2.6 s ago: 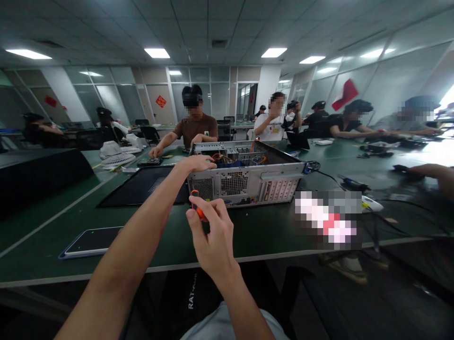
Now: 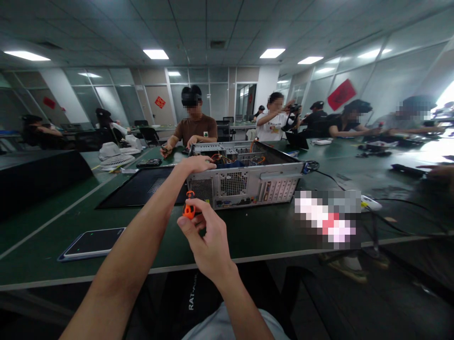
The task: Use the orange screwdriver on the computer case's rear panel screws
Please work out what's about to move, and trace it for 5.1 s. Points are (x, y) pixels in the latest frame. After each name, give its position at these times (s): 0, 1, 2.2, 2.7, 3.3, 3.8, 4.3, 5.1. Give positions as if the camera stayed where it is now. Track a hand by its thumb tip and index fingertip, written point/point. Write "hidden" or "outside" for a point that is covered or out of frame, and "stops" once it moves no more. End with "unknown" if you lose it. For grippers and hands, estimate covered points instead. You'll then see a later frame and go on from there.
orange and black screwdriver: (190, 204) (189, 204) (189, 194) (186, 204) (196, 201) (212, 203) (216, 202) (229, 219)
right hand: (180, 219)/(183, 204) (181, 218)/(184, 202) (187, 223)/(169, 203) (178, 221)/(180, 211) (193, 213)/(199, 210) (226, 205)/(225, 195) (216, 207)/(210, 196) (215, 216)/(214, 217)

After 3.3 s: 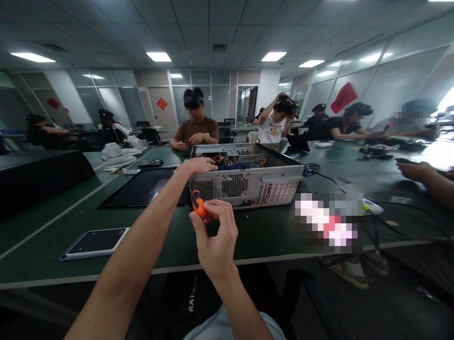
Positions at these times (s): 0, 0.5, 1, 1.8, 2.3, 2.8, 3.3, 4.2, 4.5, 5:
orange and black screwdriver: (198, 202) (214, 205) (217, 204) (230, 220) (256, 222) (260, 223) (246, 221) (247, 223) (245, 223) (241, 218)
left hand: (218, 168)/(214, 165) (218, 168)/(214, 165) (218, 168)/(214, 165) (218, 168)/(213, 165) (218, 168)/(213, 164) (218, 168)/(213, 165) (218, 168)/(214, 165) (218, 167)/(214, 165) (213, 160)/(210, 161) (223, 211)/(227, 212)
right hand: (195, 214)/(201, 211) (228, 207)/(227, 197) (218, 208)/(212, 197) (216, 218)/(215, 219) (240, 216)/(236, 210) (240, 223)/(231, 219) (231, 224)/(223, 219) (232, 224)/(224, 219) (233, 223)/(223, 219) (235, 213)/(229, 210)

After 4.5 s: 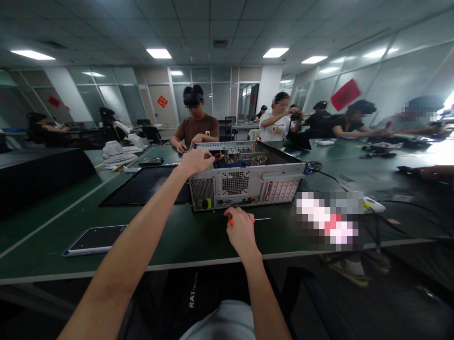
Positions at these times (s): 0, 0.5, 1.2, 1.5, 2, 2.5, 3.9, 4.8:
orange and black screwdriver: (245, 221) (241, 215) (247, 216) (248, 215) (245, 217) (242, 216) (238, 218) (254, 216)
left hand: (213, 157)/(210, 159) (224, 208)/(227, 209) (231, 212)/(232, 209) (231, 210)/(233, 209) (228, 210)/(230, 212) (221, 206)/(223, 206) (221, 202)/(222, 198) (222, 200)/(223, 196)
right hand: (233, 221)/(223, 216) (235, 210)/(229, 208) (232, 207)/(236, 199) (233, 205)/(237, 199) (231, 206)/(233, 202) (229, 207)/(228, 206) (226, 210)/(224, 202) (265, 211)/(273, 212)

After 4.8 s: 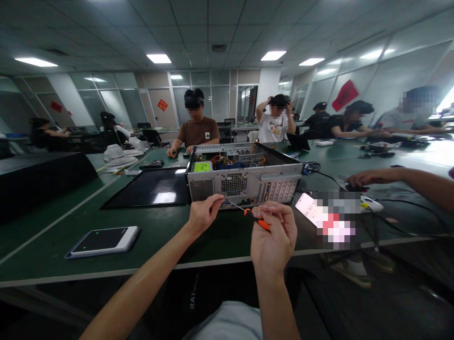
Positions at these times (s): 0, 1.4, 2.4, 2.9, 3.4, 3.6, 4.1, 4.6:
orange and black screwdriver: (252, 216) (255, 216) (249, 211) stops
right hand: (263, 211)/(271, 212) (267, 210)/(276, 211) (257, 204)/(255, 202) (251, 205)/(255, 210) (252, 204)/(255, 209) (253, 204)/(255, 210) (251, 210)/(252, 209) (252, 209)/(253, 209)

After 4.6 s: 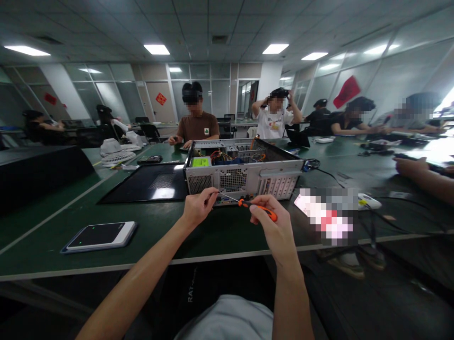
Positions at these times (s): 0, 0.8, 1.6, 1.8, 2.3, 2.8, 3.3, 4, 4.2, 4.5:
orange and black screwdriver: (248, 205) (240, 210) (230, 229) (228, 231) (222, 233) (218, 233) stops
left hand: (216, 194)/(217, 191) (214, 193)/(215, 190) (219, 208)/(219, 206) (219, 212)/(218, 211) (214, 211)/(214, 210) (210, 210)/(211, 210) (210, 209)/(211, 208) (209, 208)/(206, 208) (208, 206)/(206, 206) (203, 190)/(195, 200)
right hand: (251, 205)/(252, 205) (238, 214)/(235, 210) (226, 252)/(225, 226) (223, 252)/(221, 230) (219, 260)/(215, 234) (215, 260)/(211, 234) (217, 255)/(212, 231) (219, 255)/(214, 231) (218, 255)/(212, 233) (211, 256)/(209, 237)

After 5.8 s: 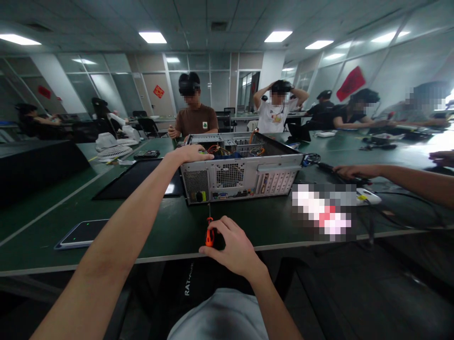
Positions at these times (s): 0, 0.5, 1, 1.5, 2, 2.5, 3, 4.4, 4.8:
orange and black screwdriver: (210, 228) (210, 226) (213, 225) (214, 227) (213, 224) (212, 224) (214, 225) (214, 224) (216, 215)
right hand: (201, 250)/(207, 232) (203, 249)/(207, 231) (207, 243)/(205, 228) (209, 237)/(209, 227) (204, 243)/(208, 223) (205, 243)/(209, 225) (212, 233)/(210, 224) (214, 219)/(205, 222) (218, 213)/(209, 218)

